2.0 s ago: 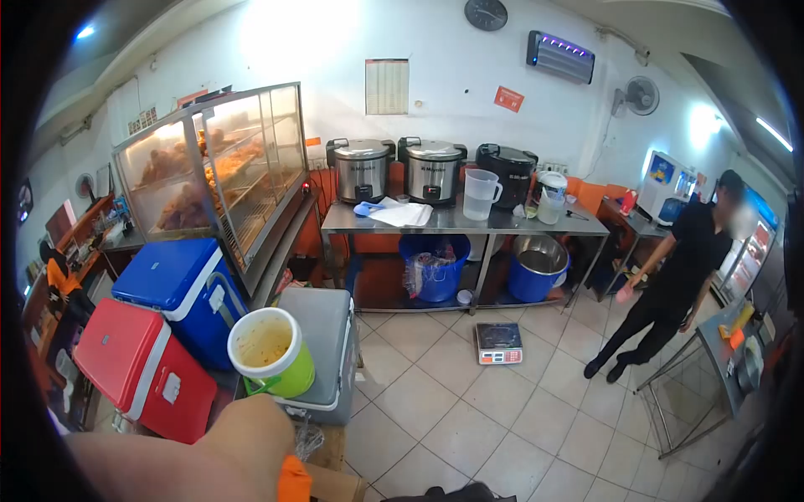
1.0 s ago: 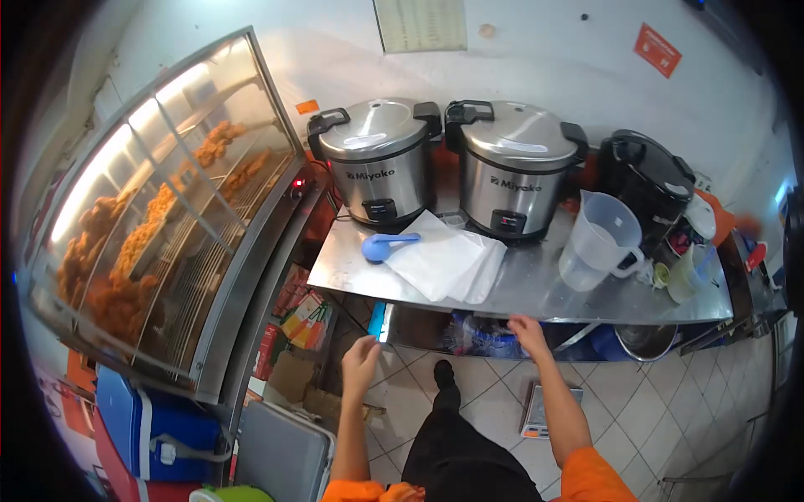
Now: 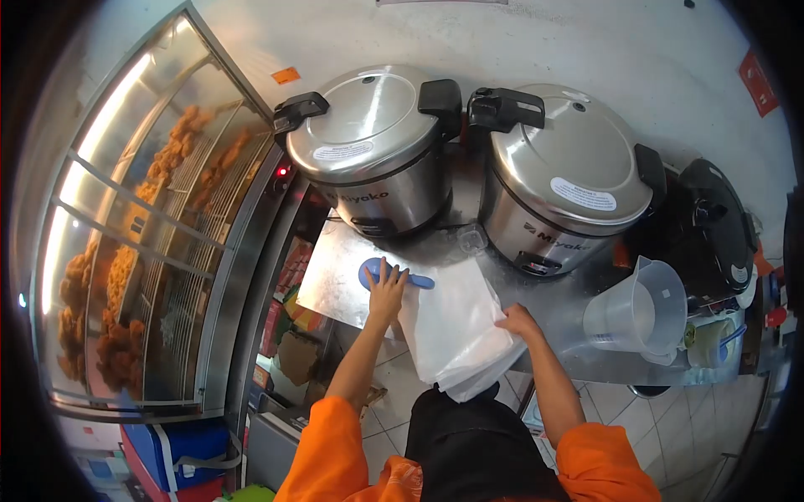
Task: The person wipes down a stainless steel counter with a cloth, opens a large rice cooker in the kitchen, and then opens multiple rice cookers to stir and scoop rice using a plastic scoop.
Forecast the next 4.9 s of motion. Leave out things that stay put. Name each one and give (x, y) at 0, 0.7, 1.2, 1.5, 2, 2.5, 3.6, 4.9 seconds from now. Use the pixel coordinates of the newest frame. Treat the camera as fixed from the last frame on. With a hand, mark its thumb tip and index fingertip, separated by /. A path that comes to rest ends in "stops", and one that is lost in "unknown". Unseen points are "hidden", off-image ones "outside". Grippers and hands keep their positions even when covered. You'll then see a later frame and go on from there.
stack of white paper sheets: (457, 329) (597, 467) (551, 473) (509, 268) (588, 129) (573, 165) stops
blue plastic rice scoop: (387, 275) (312, 306) (196, 225) (142, 220) (259, 241) (698, 178) (595, 147) (595, 147)
clear plastic measuring pitcher: (638, 310) (638, 310) (638, 310) (638, 310) (638, 310) (638, 310) (668, 420) (743, 348)
left hand: (397, 290)/(405, 272) (308, 297)/(302, 293) (259, 217)/(256, 200) (252, 201)/(249, 179) (286, 222)/(293, 189) (643, 153)/(660, 157) (659, 310)/(670, 296) (607, 252)/(603, 240)
right hand: (497, 325)/(503, 317) (609, 478)/(611, 477) (598, 457)/(598, 455) (618, 255)/(619, 250) (632, 178)/(633, 177) (700, 333)/(700, 328) (677, 468)/(674, 465) (742, 385)/(738, 384)

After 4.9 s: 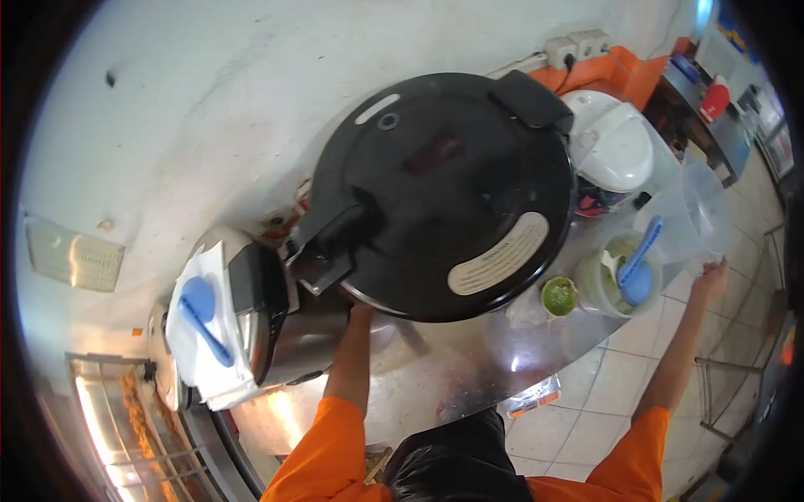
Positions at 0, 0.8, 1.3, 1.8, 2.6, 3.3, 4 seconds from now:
red sauce packets: hidden (377, 268) (405, 343) (540, 296) hidden hidden hidden
yellow and black cloth: (334, 249) (334, 249) (334, 249) (342, 257) (355, 271) (340, 458) (509, 357)
left hand: (384, 286)/(377, 274) (364, 267)/(362, 262) (410, 346)/(407, 345) (555, 339)/(557, 311) outside (377, 500)/(376, 495) outside
right hand: (723, 258)/(717, 259) (620, 406)/(618, 400) (544, 440)/(542, 439) (535, 428)/(533, 428) (364, 305)/(349, 281) (352, 468)/(343, 463) (493, 370)/(503, 358)

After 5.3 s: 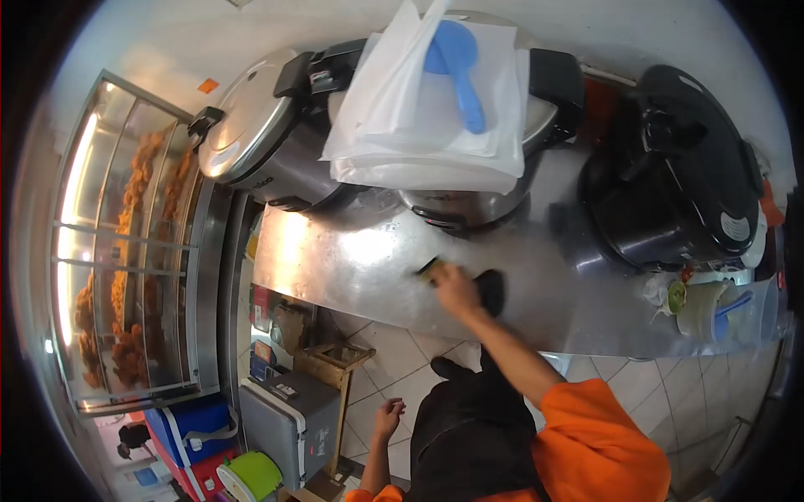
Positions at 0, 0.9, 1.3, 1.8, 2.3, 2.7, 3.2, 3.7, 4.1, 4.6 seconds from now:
yellow and black cloth: (460, 284) (446, 255) (401, 241) (362, 212) (291, 316) (351, 265) (460, 283) (404, 248) (237, 264) (225, 312)
small clear plastic container: (381, 198) (386, 198) (325, 251) (262, 331) (217, 339) (217, 330) (228, 343) (228, 352) (211, 339) (195, 314)
left hand: (400, 403)/(400, 400) (380, 214)/(368, 182) (327, 250)/(313, 219) (266, 339)/(246, 319) (226, 345)/(204, 329) (227, 340)/(204, 320) (241, 353)/(213, 333) (237, 356)/(212, 343) (215, 342)/(198, 331) (198, 319)/(182, 304)
right hand: (443, 276)/(446, 275) (436, 252)/(450, 230) (388, 242)/(396, 218) (342, 219)/(344, 204) (300, 312)/(296, 304) (339, 282)/(343, 272) (450, 308)/(458, 302) (383, 258)/(385, 234) (240, 263)/(238, 257) (230, 303)/(226, 299)

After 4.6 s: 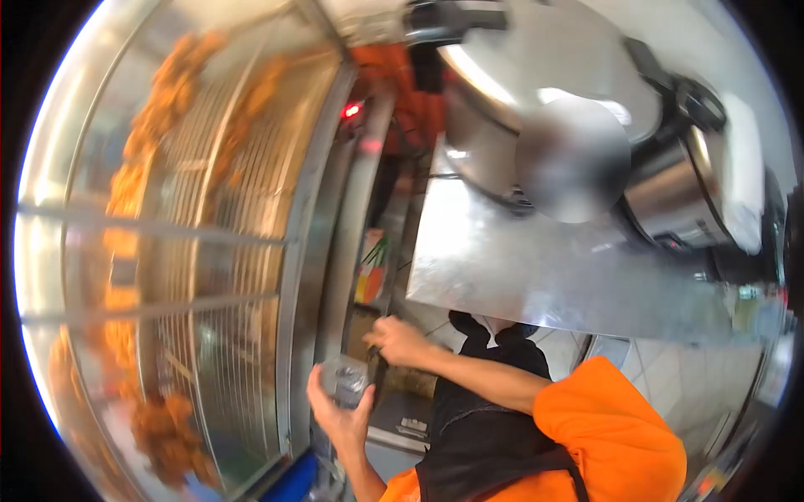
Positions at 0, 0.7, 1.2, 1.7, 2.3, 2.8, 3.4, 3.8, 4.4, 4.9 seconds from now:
blue plastic rice scoop: (760, 206) (760, 206) (760, 206) (760, 206) (760, 206) (760, 206) (760, 206) (760, 206) (760, 206) (768, 159)
yellow and black cloth: (378, 355) (622, 315) (623, 269) (688, 257) (647, 327) (688, 270) (719, 201) (719, 201) hidden hidden
small clear plastic container: (344, 380) (445, 264) (473, 251) (546, 264) (514, 270) (521, 276) (681, 284) (691, 241) hidden hidden
left hand: (367, 390)/(319, 369) (463, 289)/(443, 248) (495, 268)/(475, 238) (578, 276)/(551, 254) (543, 283)/(519, 261) (547, 298)/(527, 266) (688, 303)/(697, 272) (699, 258)/(704, 227) unknown
right hand: (386, 340)/(373, 333) (628, 334)/(632, 331) (642, 276)/(645, 265) (708, 277)/(714, 272) (675, 335)/(669, 330) (740, 252)/(745, 243) (707, 358)/(706, 351) (714, 370)/(712, 364) unknown

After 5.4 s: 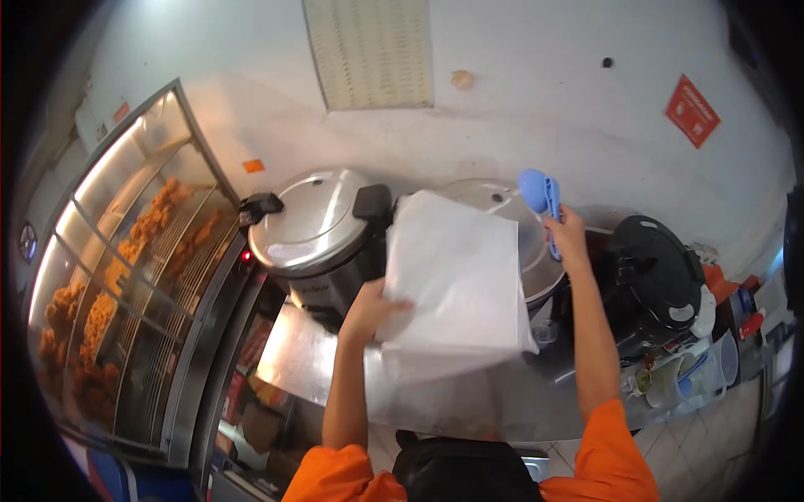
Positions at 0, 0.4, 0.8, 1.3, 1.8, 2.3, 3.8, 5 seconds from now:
stack of white paper sheets: (455, 282) outside outside (289, 479) (364, 450) (427, 396) (431, 385) (431, 385)
blue plastic rice scoop: (541, 201) (504, 206) (491, 190) (494, 207) (494, 207) (494, 207) (486, 199) (631, 357)
silver rice cooker lid: (496, 232) (496, 232) (496, 232) (496, 232) (496, 232) (496, 232) (496, 232) (515, 197)
left hand: (410, 308)/(405, 293) outside outside outside (348, 483)/(347, 477) (394, 407)/(389, 396) (390, 295)/(374, 269) (505, 102)/(501, 92)
right hand: (547, 221)/(547, 210) (522, 216)/(521, 200) (509, 202)/(510, 187) outside (405, 441)/(414, 409) (487, 374)/(464, 381) (505, 229)/(514, 210) (615, 381)/(613, 379)

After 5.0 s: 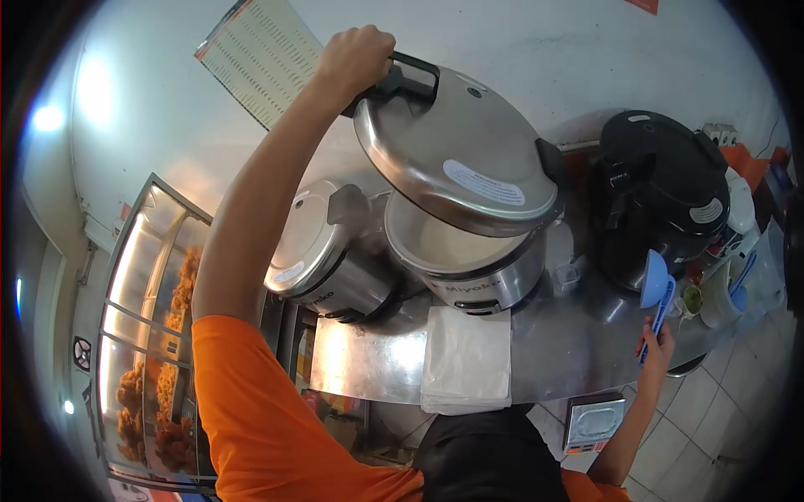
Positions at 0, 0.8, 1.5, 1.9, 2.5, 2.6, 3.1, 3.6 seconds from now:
blue plastic rice scoop: (657, 294) (632, 276) (441, 369) (398, 373) (422, 370) (393, 334) (345, 341) (361, 395)
silver rice cooker lid: (455, 148) (455, 203) stops
silver rice cooker lid: (305, 238) (305, 238) (304, 238) (273, 233) (274, 235) (298, 243) (304, 244) hidden
left hand: (382, 62)/(375, 55) (372, 199)/(373, 180) (248, 249)/(246, 245) (222, 216)/(224, 216) (222, 217)/(224, 213) (243, 243)/(242, 236) (253, 244)/(251, 234) (378, 441)/(379, 423)
right hand: (648, 324)/(647, 321) (631, 316)/(634, 312) (468, 390)/(478, 385) (424, 394)/(436, 389) (442, 394)/(452, 390) (419, 364)/(431, 363) (392, 364)/(406, 360) (484, 486)/(488, 483)

